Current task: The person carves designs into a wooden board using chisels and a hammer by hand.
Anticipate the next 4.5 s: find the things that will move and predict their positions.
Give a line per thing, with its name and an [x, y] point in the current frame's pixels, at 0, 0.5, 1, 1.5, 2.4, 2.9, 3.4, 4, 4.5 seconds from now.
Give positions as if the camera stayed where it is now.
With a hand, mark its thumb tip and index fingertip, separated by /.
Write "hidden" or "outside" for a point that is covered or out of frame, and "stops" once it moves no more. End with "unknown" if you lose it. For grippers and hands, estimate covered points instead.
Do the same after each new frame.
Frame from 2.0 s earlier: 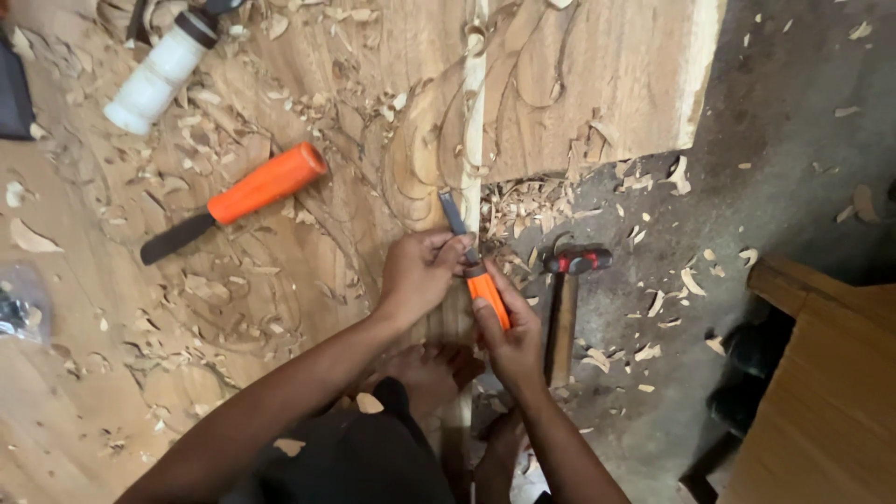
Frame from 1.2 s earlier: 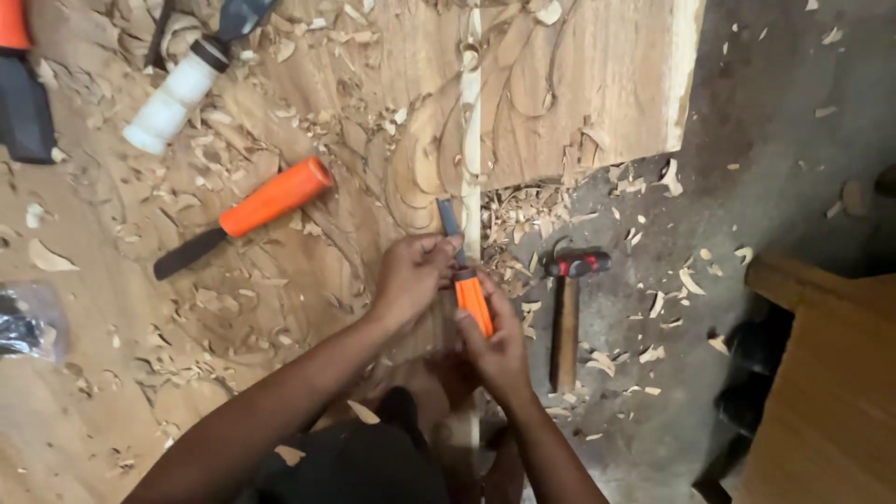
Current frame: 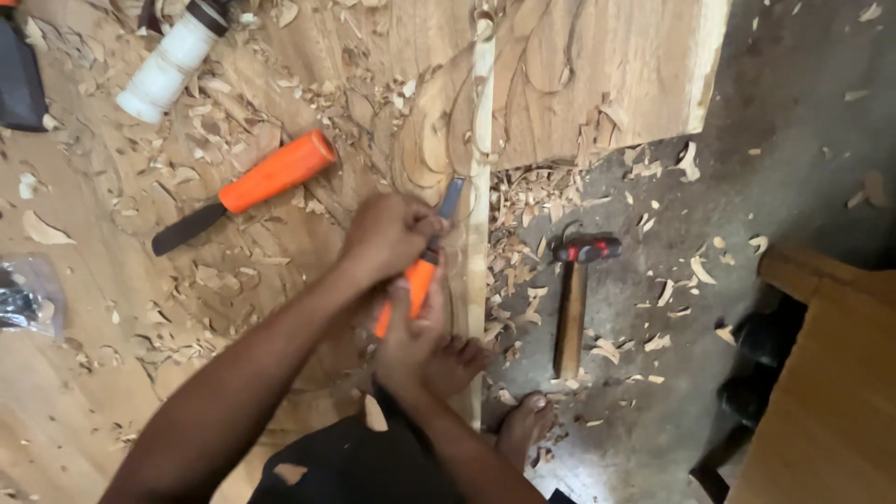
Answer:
narrow chisel with orange handle: [426, 260] [480, 293] [490, 283] [487, 274] [512, 255] [514, 237] [522, 284] [352, 301] [498, 256]
left hand: [437, 224]/[440, 225] [469, 271]/[471, 272] [485, 257]/[482, 265] [477, 243]/[475, 258] [483, 226]/[492, 230] [480, 218]/[496, 227] [468, 277]/[472, 251] outside [252, 167]/[245, 145]
right hand: [400, 289]/[419, 267] [471, 335]/[479, 296] [497, 317]/[505, 278] [495, 303]/[500, 265] [526, 277]/[518, 240] [535, 261]/[518, 226] [518, 317]/[511, 276] [353, 337]/[357, 296] [477, 301]/[491, 254]

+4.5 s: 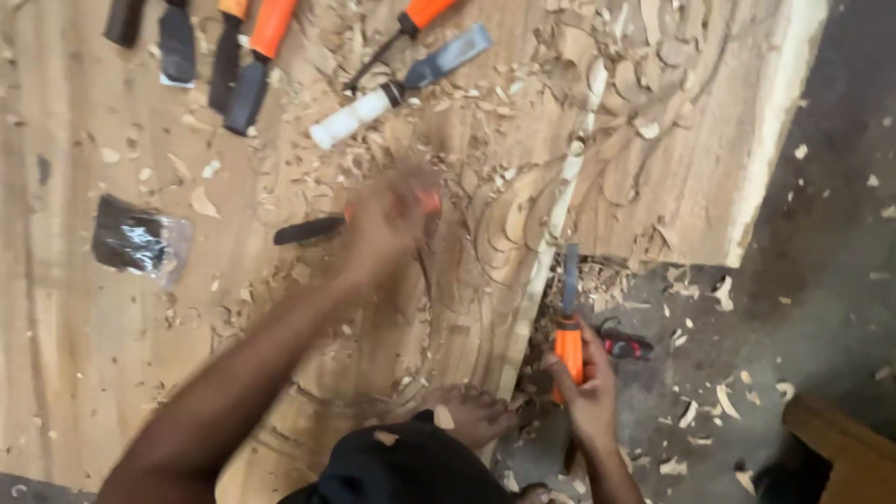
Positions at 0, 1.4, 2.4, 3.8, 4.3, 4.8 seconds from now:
narrow chisel with orange handle: [568, 326] [648, 160] stops
thin chisel with brown wooden handle: [417, 241] [533, 353] [506, 343] [515, 326] [342, 181] [348, 183]
wide chisel with white handle: [396, 91] [396, 91] [396, 91] [396, 91] [396, 91] [415, 112]
left hand: [416, 201]/[416, 184] [538, 333]/[538, 333] [519, 302]/[529, 315] [521, 313]/[526, 289] [348, 200]/[344, 165] [429, 145]/[414, 116]
right hand: [551, 357]/[569, 320] [531, 399]/[550, 361] [510, 385]/[517, 350] [529, 379]/[542, 342] [556, 365]/[559, 343] [555, 376]/[553, 357]

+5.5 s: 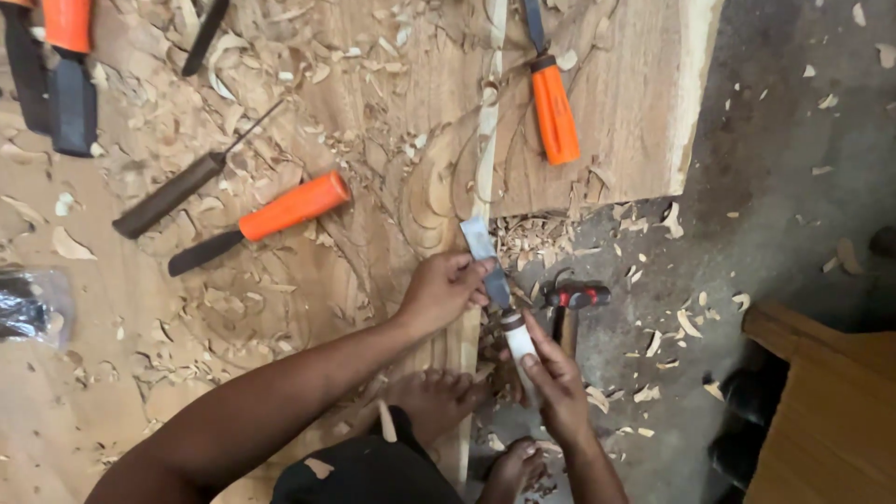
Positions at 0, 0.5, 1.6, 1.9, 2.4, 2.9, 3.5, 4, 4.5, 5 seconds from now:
wide chisel with white handle: [510, 315] [502, 298] [507, 289] [489, 295] [533, 299] [503, 291] [517, 294] [541, 289] [560, 317] [565, 326]
left hand: [488, 267]/[493, 271] [469, 250]/[481, 252] [472, 238]/[486, 242] [455, 251]/[468, 256] [497, 259]/[501, 273] [464, 246]/[478, 251] [483, 248]/[494, 255] [486, 262]/[486, 245] [470, 260]/[475, 204] [466, 246]/[476, 189]
right hand: [523, 358]/[524, 314] [513, 341]/[515, 298] [518, 328]/[518, 287] [509, 339]/[508, 299] [552, 347]/[546, 306] [520, 335]/[518, 290] [529, 338]/[527, 296] [536, 340]/[542, 297] [555, 368]/[571, 317] [551, 372]/[564, 327]

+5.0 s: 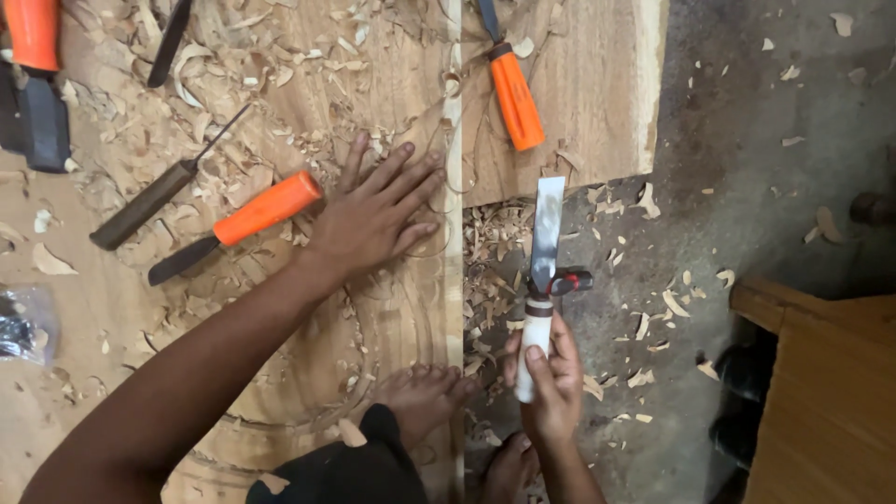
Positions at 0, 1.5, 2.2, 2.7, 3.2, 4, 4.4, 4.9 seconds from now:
wide chisel with white handle: [539, 298] [474, 275] [468, 276] [467, 270] [477, 275] [626, 310] [586, 315] [549, 320]
dark-bladed gouge with thick orange handle: [235, 227] [235, 227] [235, 227] [235, 227] [235, 227] [235, 227] [235, 227] [240, 199]
left hand: [436, 227]/[442, 170] [445, 219]/[455, 226] [442, 225]/[447, 232] [449, 213]/[453, 227] [446, 227]/[456, 222] [478, 385]/[512, 358] [415, 310]/[424, 266] [463, 405]/[481, 385]
right hand: [529, 347]/[541, 302] [491, 317]/[491, 276] [480, 323]/[484, 280] [479, 315]/[484, 275] [474, 322]/[493, 279] [592, 356]/[609, 319] [519, 425]/[527, 427] [524, 430]/[533, 429]

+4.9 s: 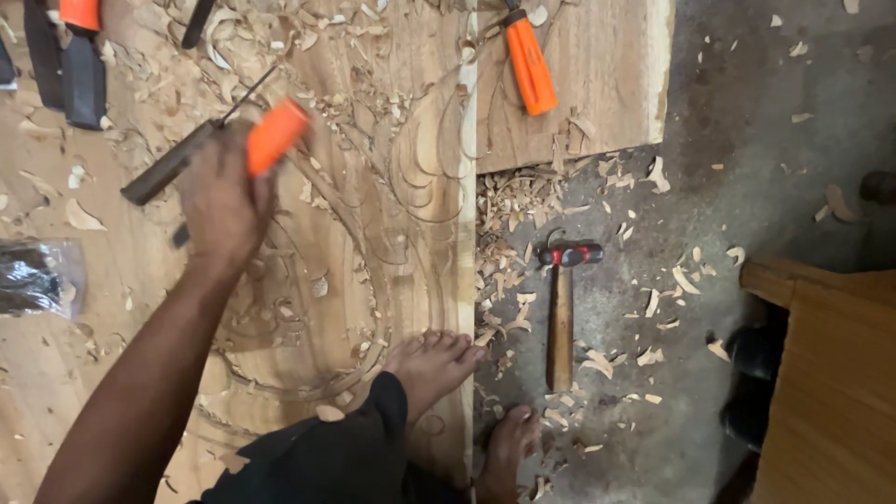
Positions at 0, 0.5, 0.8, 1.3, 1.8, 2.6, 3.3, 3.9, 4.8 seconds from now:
wide chisel with white handle: [546, 284] [520, 293] [476, 292] [483, 289] [484, 277] [474, 275] [410, 304] [500, 282] [491, 259]
dark-bladed gouge with thick orange handle: [249, 165] [209, 164] stops
left hand: [459, 368]/[477, 349] [455, 301]/[466, 289] [446, 251]/[458, 253] [445, 252]/[457, 255] [430, 235]/[443, 255] [423, 230]/[439, 242] [397, 221]/[414, 234] [440, 236]/[450, 247] [429, 225]/[439, 239]
right hand: [524, 409]/[534, 412] [525, 349]/[530, 325] [487, 340]/[492, 293] [510, 323]/[505, 284] [522, 311]/[508, 277] [504, 316]/[494, 279] [403, 349]/[419, 312] [531, 308]/[522, 271] [525, 288]/[507, 259]

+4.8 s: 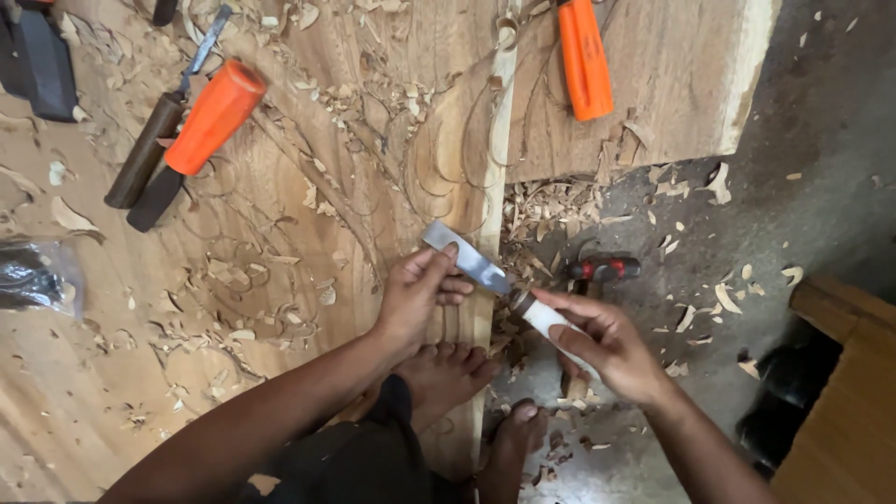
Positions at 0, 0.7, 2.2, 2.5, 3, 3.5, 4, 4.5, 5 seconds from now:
wide chisel with white handle: [517, 297] [413, 340] [518, 279] [513, 273] [519, 284] [515, 284] [522, 282] [510, 293] [500, 298]
left hand: [448, 250]/[458, 265] [418, 249]/[425, 264] [454, 266]/[471, 259] [453, 268]/[472, 254] [459, 269]/[477, 260] [456, 269]/[476, 265] [422, 275]/[431, 239] [440, 271]/[459, 266] [436, 273]/[455, 269]
right hand: [553, 335]/[535, 298] [403, 396]/[431, 352] [544, 309]/[532, 273] [535, 309]/[523, 274] [542, 318]/[529, 280] [537, 318]/[527, 284] [533, 323]/[536, 285] [529, 330]/[525, 291] [520, 336]/[518, 297]

